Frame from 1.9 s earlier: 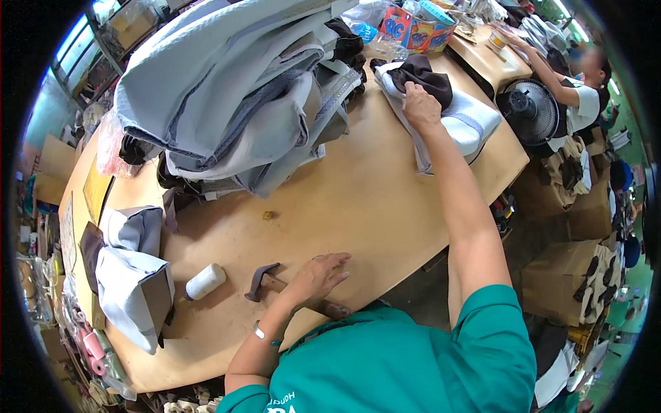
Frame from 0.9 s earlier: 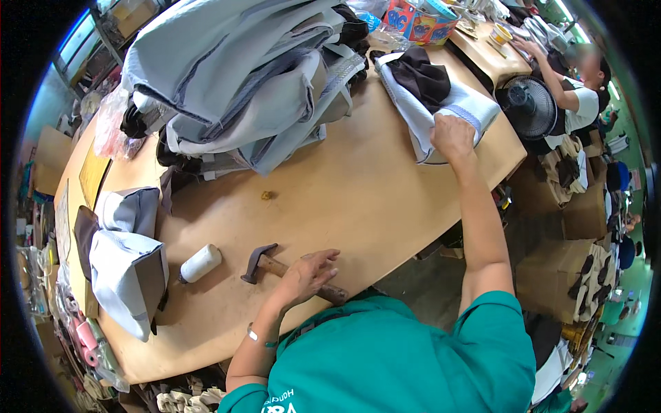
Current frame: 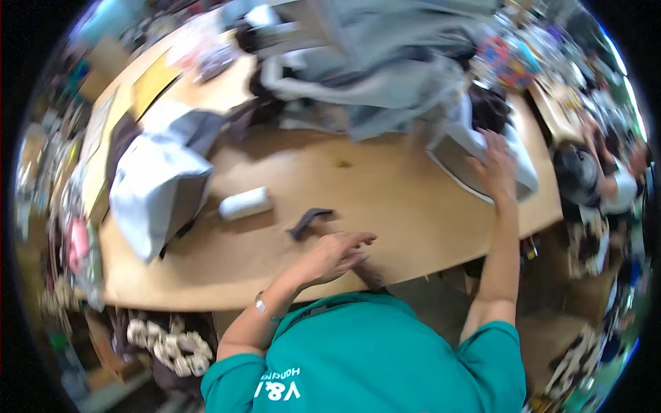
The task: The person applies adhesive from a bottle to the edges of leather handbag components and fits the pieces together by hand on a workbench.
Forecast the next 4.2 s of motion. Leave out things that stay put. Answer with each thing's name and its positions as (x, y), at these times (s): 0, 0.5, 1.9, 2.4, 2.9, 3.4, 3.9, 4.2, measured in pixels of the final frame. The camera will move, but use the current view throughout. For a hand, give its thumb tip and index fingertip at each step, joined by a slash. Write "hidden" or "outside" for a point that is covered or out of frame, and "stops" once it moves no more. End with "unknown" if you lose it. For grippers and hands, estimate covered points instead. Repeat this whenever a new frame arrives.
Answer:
light blue handbag with brown lining: (155, 188) (150, 191) (154, 251) (165, 246) (142, 250) (138, 247) (146, 242) (130, 285)
white glue bottle with yellow nozzle: (244, 203) (244, 203) (244, 203) (244, 203) (244, 203) (244, 203) (254, 197) (256, 187)
left hand: (362, 254)/(371, 236) (170, 224)/(153, 208) (179, 287)/(175, 267) (181, 261)/(179, 260) (148, 255)/(157, 240) (171, 259)/(176, 255) (173, 276)/(175, 256) (132, 301)/(92, 235)
right hand: (473, 158)/(483, 133) (254, 213)/(249, 186) (198, 275)/(196, 231) (282, 277)/(274, 267) (199, 266)/(184, 260) (169, 270)/(163, 254) (271, 205)/(248, 184) (257, 212)/(261, 179)

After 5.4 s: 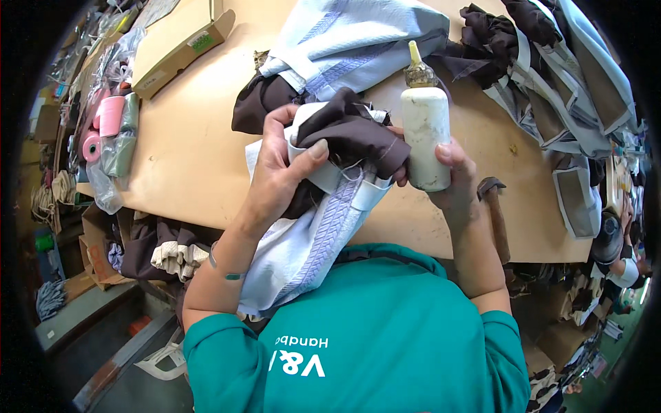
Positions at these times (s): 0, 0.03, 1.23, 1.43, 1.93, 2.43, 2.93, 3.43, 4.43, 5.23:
light blue handbag with brown lining: (320, 201) (320, 201) (329, 183) (326, 185) (324, 189) (313, 199) (319, 194) (317, 198) (303, 207) (305, 212)
white glue bottle with yellow nozzle: (426, 132) (424, 133) (417, 111) (422, 116) (418, 144) (421, 150) (423, 153) (423, 161) (544, 123) (449, 159)
left hand: (324, 148)/(297, 92) (325, 152)/(293, 87) (347, 152)/(349, 120) (341, 135)/(339, 134) (352, 121)/(345, 105) (344, 124)/(351, 101) (368, 140)/(377, 117) (376, 144)/(361, 150) (364, 121)/(357, 139) (369, 120)/(359, 136)
right hand: (443, 149)/(391, 130) (439, 148)/(390, 129) (421, 128)/(392, 99) (428, 136)/(398, 103) (409, 190)/(399, 124) (406, 201)/(401, 124) (419, 192)/(401, 140) (415, 200)/(409, 140) (544, 181)/(559, 121) (473, 186)/(487, 127)

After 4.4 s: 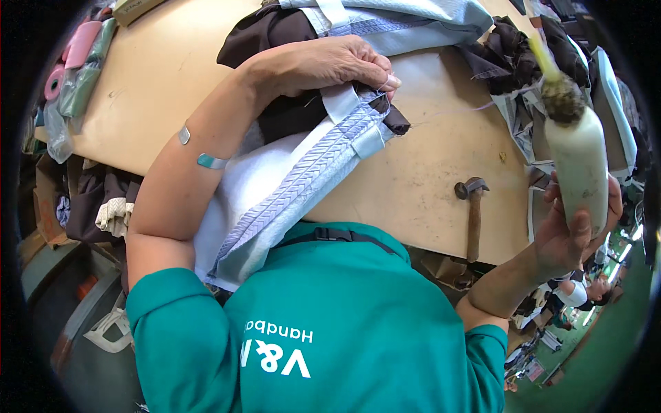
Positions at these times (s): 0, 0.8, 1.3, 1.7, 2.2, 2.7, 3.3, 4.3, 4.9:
white glue bottle with yellow nozzle: (577, 160) (498, 162) (490, 160) (493, 162) (487, 155) (489, 156) (487, 155) (436, 211) (465, 174)
left hand: (399, 87)/(378, 105) (400, 89)/(379, 103) (402, 88)/(381, 101) (402, 89)/(382, 101) (403, 90)/(383, 103) (400, 88)/(380, 101) (403, 86)/(381, 99) (406, 86)/(391, 99) (407, 89)/(389, 101)
right hand: (567, 210)/(585, 162) (509, 194)/(544, 147) (499, 185)/(536, 144) (499, 185)/(537, 145) (503, 185)/(537, 139) (502, 182)/(533, 137) (492, 185)/(530, 144) (447, 239)/(480, 211) (466, 203)/(503, 180)

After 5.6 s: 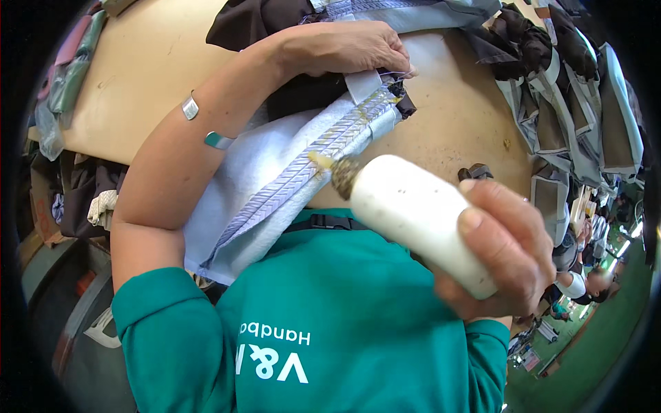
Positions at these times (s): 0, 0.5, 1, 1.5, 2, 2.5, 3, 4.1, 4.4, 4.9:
light blue handbag with brown lining: (287, 161) (287, 162) (287, 161) (287, 161) (289, 163) (289, 162) (288, 153) (274, 174) (260, 194) (138, 221)
white glue bottle with yellow nozzle: (415, 215) (428, 214) (407, 217) (425, 215) (472, 174) (467, 169) (502, 154) (520, 188) stops
left hand: (411, 75)/(384, 82) (413, 76)/(387, 86) (411, 79)/(382, 87) (408, 76)/(380, 85) (409, 74)/(391, 84) (408, 76)/(386, 85) (391, 66)/(375, 65) unknown
right hand: (441, 234)/(475, 207) (448, 230)/(480, 202) (430, 237)/(458, 206) (448, 223)/(486, 203) (471, 198)/(516, 179) (461, 202)/(505, 182) (515, 177)/(498, 144) (364, 150)/(378, 50) (293, 150)/(335, 43) (439, 163)/(461, 120)

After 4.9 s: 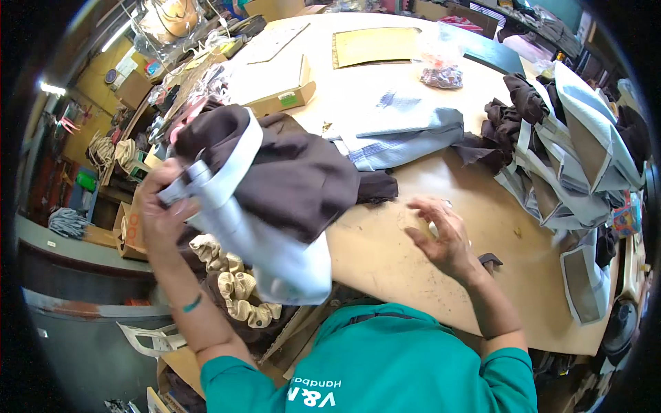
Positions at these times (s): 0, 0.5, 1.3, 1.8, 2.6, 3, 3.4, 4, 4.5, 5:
light blue handbag with brown lining: (263, 201) (319, 248) (320, 251) (324, 253) (325, 255) stops
white glue bottle with yellow nozzle: (438, 229) (455, 224) (462, 188) (439, 192) (441, 198) (449, 202) (449, 199) (449, 195) (419, 236) (425, 237)
left hand: (202, 197)/(182, 185) (314, 189)/(311, 171) (351, 175)/(345, 191) (362, 171)/(367, 191) (365, 173)/(370, 189) (366, 173)/(369, 191) (365, 174)/(370, 191) (366, 174)/(370, 188) (370, 173)/(370, 189) (376, 168)/(370, 192)
right hand: (410, 237)/(413, 205) (449, 243)/(462, 216) (487, 202)/(486, 159) (463, 216)/(452, 153) (475, 222)/(453, 164) (473, 222)/(459, 164) (479, 220)/(455, 165) (473, 219)/(461, 164) (431, 258)/(443, 214) (431, 271)/(444, 227)

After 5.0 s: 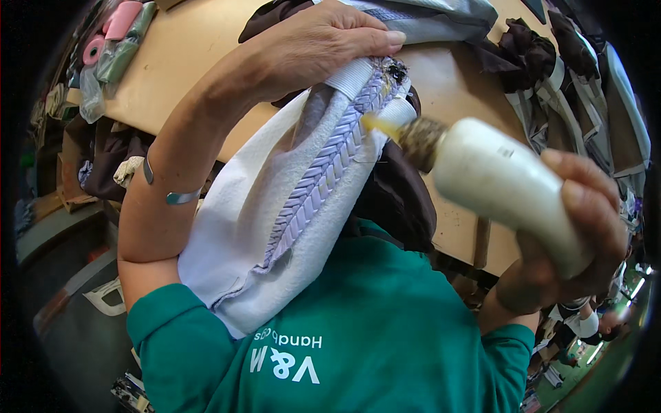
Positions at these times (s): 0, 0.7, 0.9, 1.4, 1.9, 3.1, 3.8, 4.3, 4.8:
light blue handbag with brown lining: (303, 188) (301, 189) (301, 191) (299, 195) (296, 196) (303, 197) (306, 198) (283, 189) (205, 204)
white glue bottle with yellow nozzle: (503, 184) (487, 176) (478, 198) (467, 223) (457, 261) (510, 185) (529, 154) (468, 123) (430, 108)
left hand: (402, 37)/(379, 74) (401, 41)/(387, 78) (403, 42)/(381, 78) (406, 45)/(380, 79) (406, 45)/(379, 80) (407, 49)/(390, 81) (412, 50)/(392, 80) outside/(268, 49) unknown
right hand: (528, 261)/(567, 199) (526, 206)/(573, 164) (513, 259)/(559, 202) (501, 291)/(566, 232) (499, 314)/(555, 259) (530, 216)/(571, 186) (561, 194)/(583, 141) (497, 139)/(472, 119) (452, 120)/(445, 109)

